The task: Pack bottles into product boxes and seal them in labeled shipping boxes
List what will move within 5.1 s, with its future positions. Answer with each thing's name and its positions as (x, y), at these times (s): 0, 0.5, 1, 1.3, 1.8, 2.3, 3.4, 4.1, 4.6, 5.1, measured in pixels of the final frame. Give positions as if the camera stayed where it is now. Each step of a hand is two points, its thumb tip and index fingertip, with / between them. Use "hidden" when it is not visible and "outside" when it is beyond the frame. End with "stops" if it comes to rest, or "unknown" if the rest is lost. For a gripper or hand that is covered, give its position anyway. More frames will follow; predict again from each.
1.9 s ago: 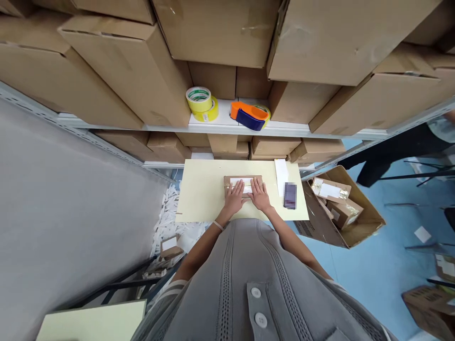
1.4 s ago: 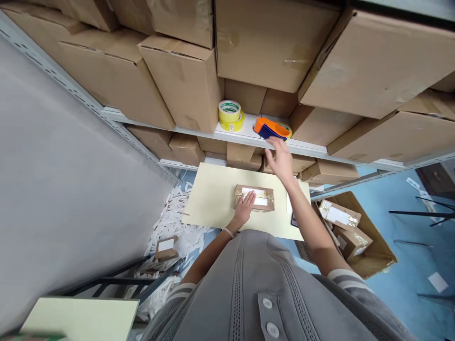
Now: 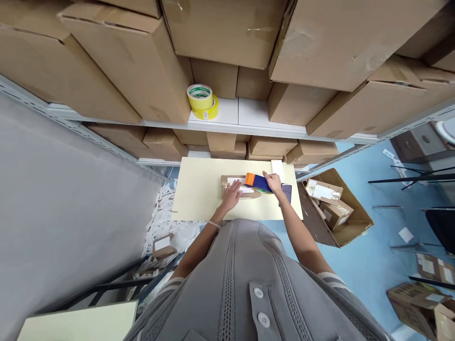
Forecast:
orange and blue tape dispenser: (259, 183) (254, 183) (253, 186) (252, 184) (242, 180) (241, 183) (240, 183) (287, 179) (286, 184) (270, 184)
left hand: (241, 191)/(242, 182) (242, 180)/(244, 182) unknown
right hand: (263, 171)/(271, 182) (257, 173)/(261, 184) (255, 174)/(260, 186) (255, 174)/(261, 186) (244, 171)/(251, 182) (243, 173)/(251, 184) (242, 172)/(250, 182) (285, 169)/(295, 180) (283, 175)/(291, 180) (265, 176)/(270, 176)

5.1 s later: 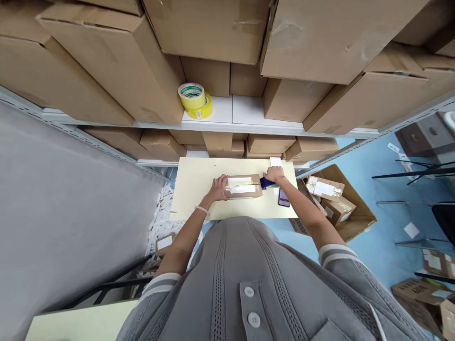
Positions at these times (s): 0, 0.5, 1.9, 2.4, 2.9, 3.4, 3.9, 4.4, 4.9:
orange and blue tape dispenser: (268, 182) (261, 192) (258, 211) (252, 203) (247, 198) (243, 200) (255, 199) (251, 114) (245, 113)
small cardboard shipping box with white labels: (243, 187) (225, 192) (217, 184) (221, 180) stops
left hand: (229, 201)/(230, 177) (211, 197)/(214, 178) (228, 199)/(237, 180) (237, 190)/(238, 170) (239, 186)/(238, 169) (239, 186)/(238, 169) unknown
right hand: (263, 175)/(268, 175) (254, 180)/(260, 188) (261, 216)/(259, 203) (258, 210)/(251, 196) (254, 201)/(247, 189) (247, 202)/(244, 201) (259, 199)/(254, 193) (258, 116)/(257, 103) (252, 113)/(251, 113)

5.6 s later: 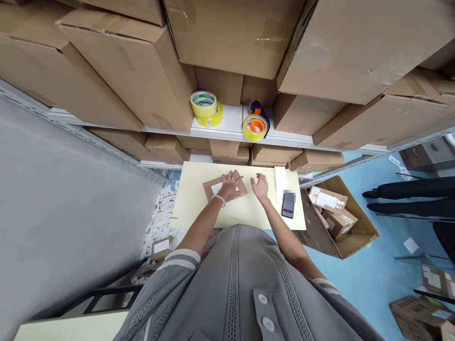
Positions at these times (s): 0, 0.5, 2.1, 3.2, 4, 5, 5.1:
small cardboard shipping box with white labels: (225, 188) (225, 188) (235, 204) (232, 192) (230, 186) (225, 187) (225, 187)
right hand: (253, 178)/(255, 174) (245, 187)/(242, 189) (253, 195)/(252, 204) (260, 193)/(253, 193) (247, 181)/(246, 178) (298, 201)/(295, 198) (299, 198)/(296, 195)

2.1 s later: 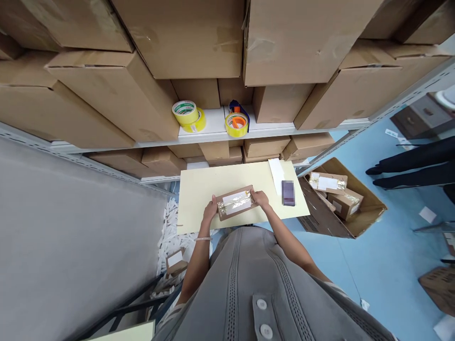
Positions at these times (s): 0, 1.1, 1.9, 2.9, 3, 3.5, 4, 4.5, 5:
small cardboard shipping box with white labels: (236, 202) (230, 191) (227, 185) stops
right hand: (250, 190)/(251, 198) (255, 185)/(251, 188) (241, 177)/(241, 175) (295, 188)/(293, 185) (296, 185)/(293, 183) (278, 168)/(278, 166) (264, 175)/(270, 167) stops

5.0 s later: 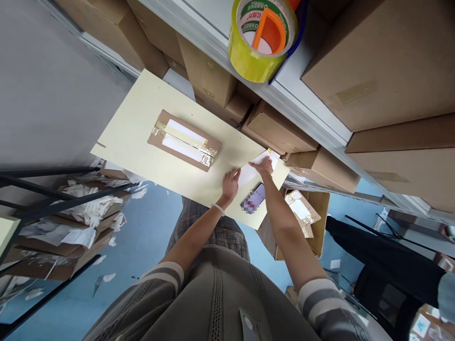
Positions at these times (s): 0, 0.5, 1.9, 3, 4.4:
strip of white labels: (255, 167) (255, 168) (259, 183) (256, 189) (249, 202)
single white shipping label: hidden hidden (242, 205) (238, 217) (217, 238)
left hand: (236, 177)/(242, 169) (236, 177)/(240, 170) (245, 197)/(245, 198) (243, 202)/(244, 196) (229, 224)/(219, 226)
right hand: (249, 163)/(263, 159) (249, 163)/(263, 159) (259, 184)/(259, 186) (255, 197)/(254, 195) (237, 213)/(236, 208)

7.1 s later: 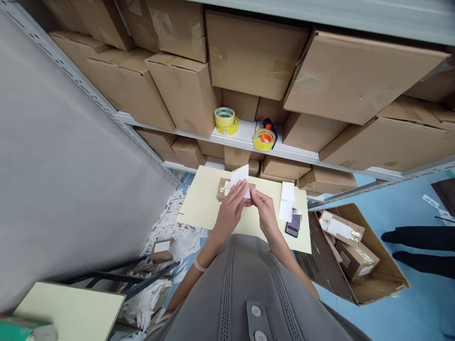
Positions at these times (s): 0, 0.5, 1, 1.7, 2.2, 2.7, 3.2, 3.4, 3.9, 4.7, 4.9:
single white shipping label: (240, 181) (241, 181) (237, 201) (238, 202) (240, 199) (245, 195) (247, 175) (245, 170) (242, 175) (75, 306) (77, 337)
white label backing paper: hidden hidden hidden hidden hidden hidden hidden hidden hidden (138, 181) (119, 207)
left hand: (246, 201)/(252, 184) (241, 199)/(247, 181) (234, 203)/(243, 191) (235, 206)/(243, 193) (238, 204)/(245, 191) (242, 201)/(249, 188) (244, 182)/(253, 166) (243, 174)/(251, 159) (225, 171)/(230, 182) (43, 337)/(71, 329) outside
right hand: (253, 191)/(243, 194) (244, 197)/(239, 192) (237, 200)/(234, 201) (239, 201)/(235, 202) (242, 199)/(237, 201) (247, 194)/(242, 197) (248, 176)/(244, 177) (246, 170)/(241, 172) (234, 182)/(233, 188) (139, 169)/(148, 173) (111, 207)/(114, 203)

